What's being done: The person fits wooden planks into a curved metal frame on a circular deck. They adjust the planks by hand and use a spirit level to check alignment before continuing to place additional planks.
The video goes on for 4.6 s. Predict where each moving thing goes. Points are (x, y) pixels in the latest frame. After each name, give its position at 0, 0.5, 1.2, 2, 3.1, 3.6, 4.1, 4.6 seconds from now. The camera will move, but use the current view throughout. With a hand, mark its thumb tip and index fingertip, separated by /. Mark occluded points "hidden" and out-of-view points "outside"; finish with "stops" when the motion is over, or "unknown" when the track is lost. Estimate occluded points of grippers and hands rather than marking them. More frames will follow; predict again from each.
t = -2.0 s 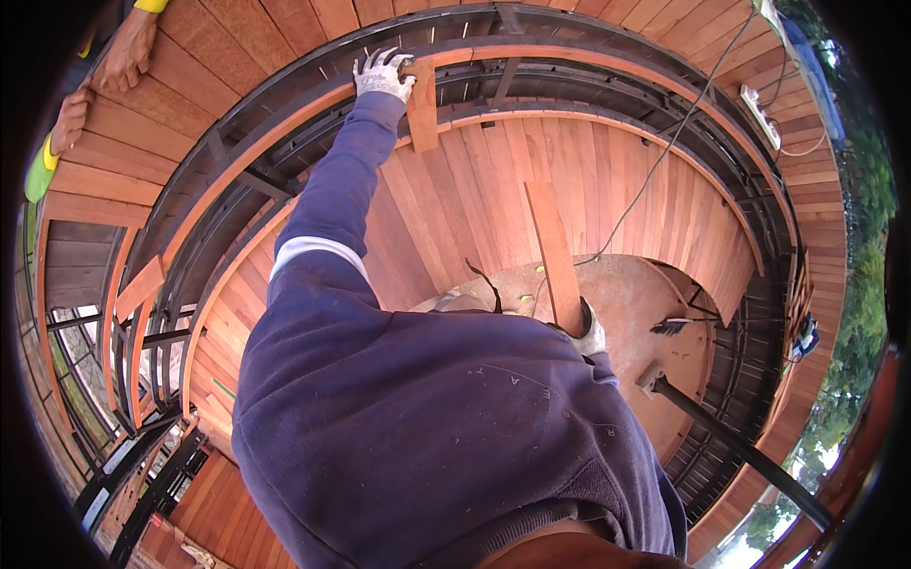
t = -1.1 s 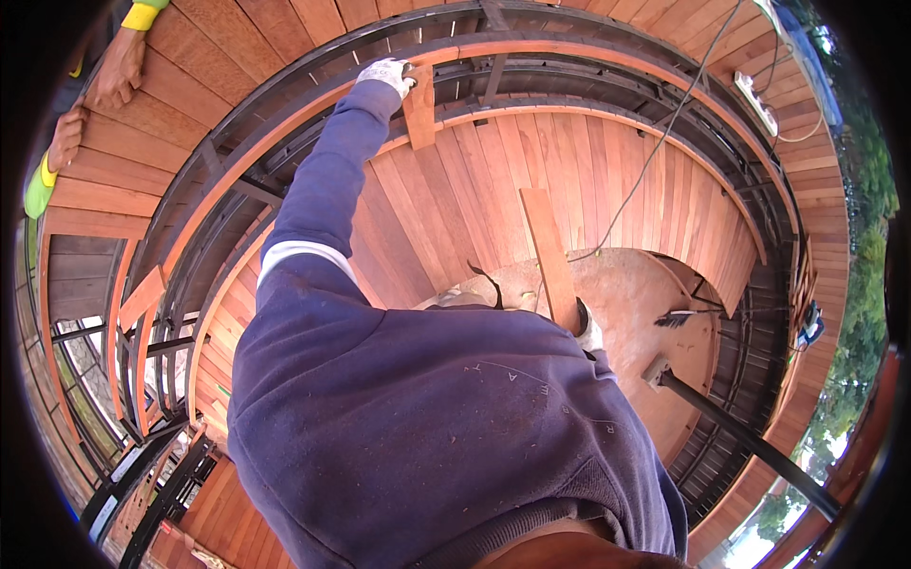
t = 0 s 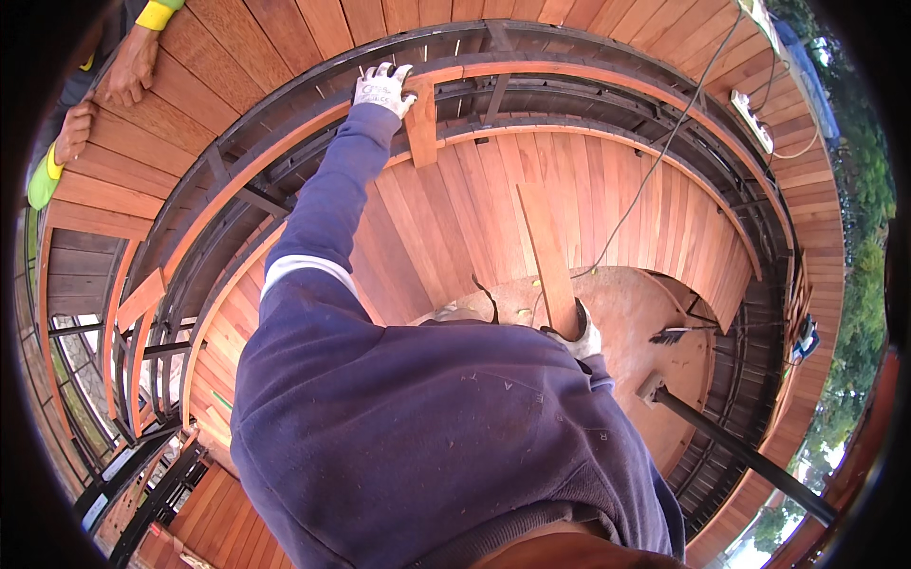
long wooden plank: (548, 257) (529, 186) (433, 95) (421, 89) (434, 108) stops
left hand: (411, 96)/(406, 66) (413, 101)/(384, 69) (411, 103)/(381, 51) (412, 102)/(400, 54) (397, 100)/(388, 53) (397, 96)/(382, 48) (376, 94)/(360, 46) (431, 256)/(409, 239)
right hand: (544, 334)/(580, 298) (530, 279)/(576, 230) (445, 167)/(477, 123) (430, 157)/(461, 119) (573, 345)/(581, 349) (571, 362)/(580, 362) (539, 413)/(544, 416) (530, 441)/(528, 440)

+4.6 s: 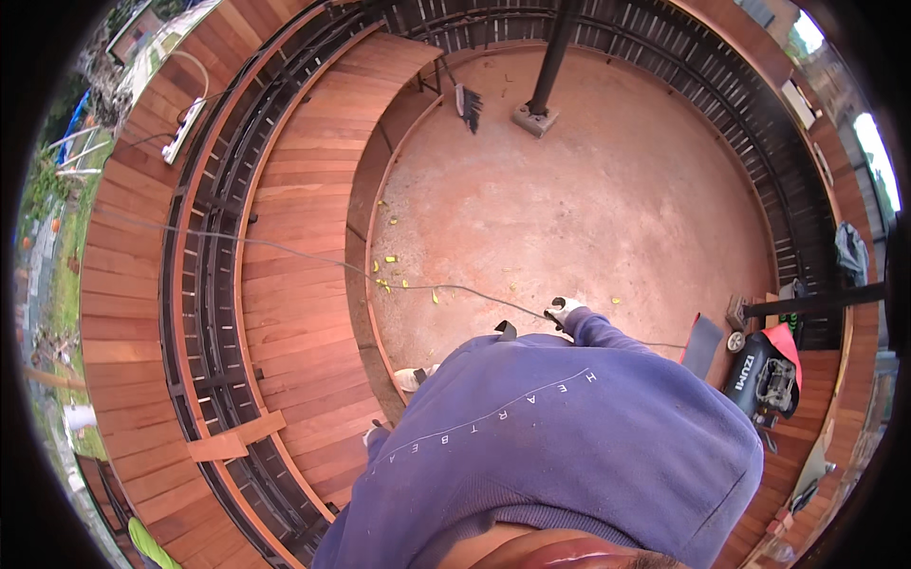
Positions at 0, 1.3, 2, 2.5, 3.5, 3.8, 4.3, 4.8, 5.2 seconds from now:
yellow spirit level: hidden hidden (849, 355) (849, 355) (841, 367) (827, 401) (770, 393) (632, 331) (540, 346)
left hand: (355, 417)/(346, 432) (643, 313)/(640, 304) (757, 289)/(757, 278) (870, 296)/(878, 271) (866, 284)/(873, 276) (866, 306)/(872, 291) (838, 380)/(841, 389) (687, 371)/(685, 377) (621, 426)/(624, 424)
right hand: (544, 311)/(551, 306) (595, 425)/(588, 428) (722, 383)/(714, 392) (810, 375)/(810, 383) (820, 355)/(821, 370) (805, 372)/(804, 387) (753, 341)/(743, 355) (664, 282)/(646, 282) (588, 313)/(568, 312)

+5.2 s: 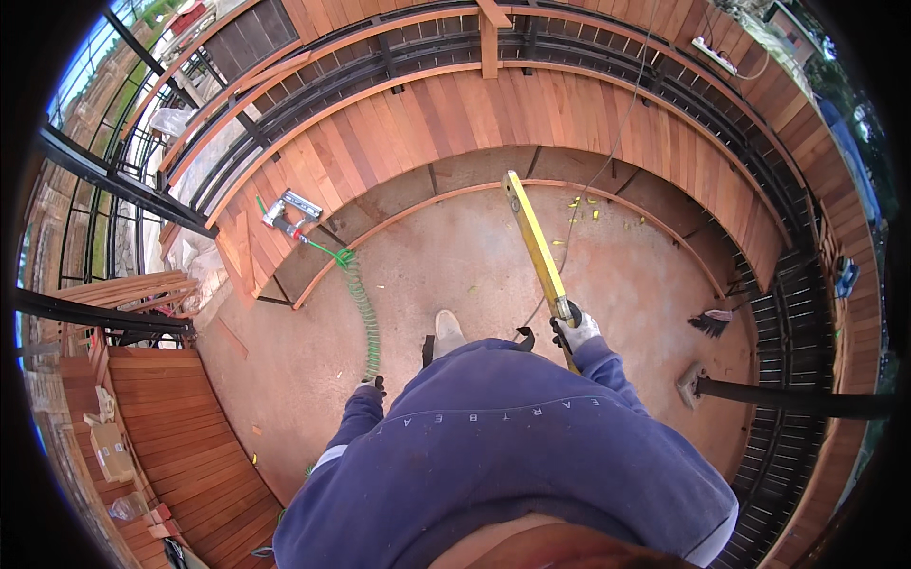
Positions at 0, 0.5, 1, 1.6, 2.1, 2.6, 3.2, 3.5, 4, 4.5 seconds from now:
yellow spirit level: (541, 262) (589, 165) (583, 77) (523, 27) (509, 23) (501, 17) (503, 23) stops
left hand: (381, 374)/(381, 380) (399, 215)/(398, 222) (434, 96)/(426, 98) (472, 15)/(474, 7) (473, 18)/(480, 10) (487, 7)/(479, 8) (491, 6)/(476, 8) (489, 7)/(476, 10) (484, 22)/(478, 12) (484, 22)/(477, 9)
right hand: (555, 326)/(559, 308) (592, 226)/(598, 212) (595, 113)/(598, 97) (527, 38)/(530, 28) (510, 30)/(514, 24) (501, 24)/(506, 23) (512, 41)/(525, 40) (517, 56)/(525, 54) stops

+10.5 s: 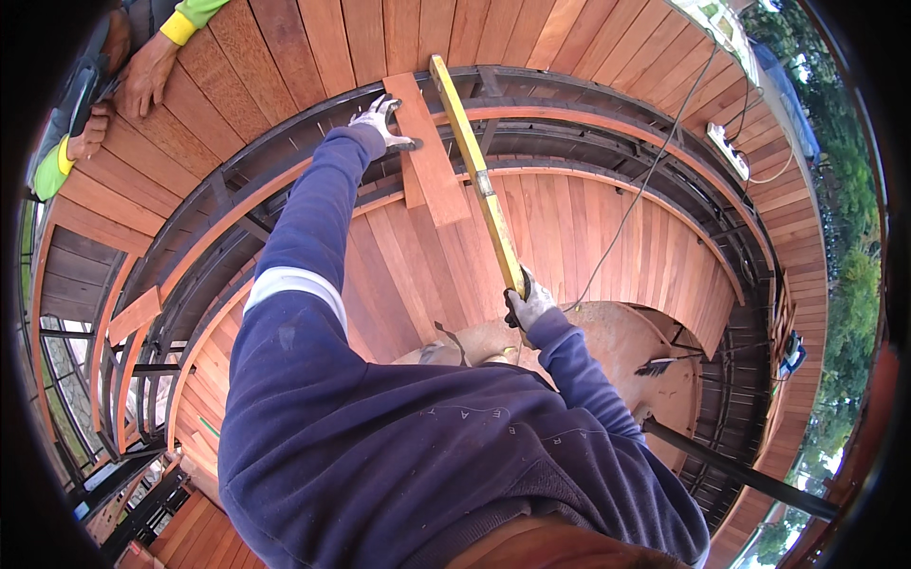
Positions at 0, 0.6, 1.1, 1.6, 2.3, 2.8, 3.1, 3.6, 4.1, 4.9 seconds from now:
yellow spirit level: (483, 184) (483, 183) (483, 182) (485, 182) (484, 183) (485, 184) (486, 183) (487, 183) (482, 183) (459, 183)

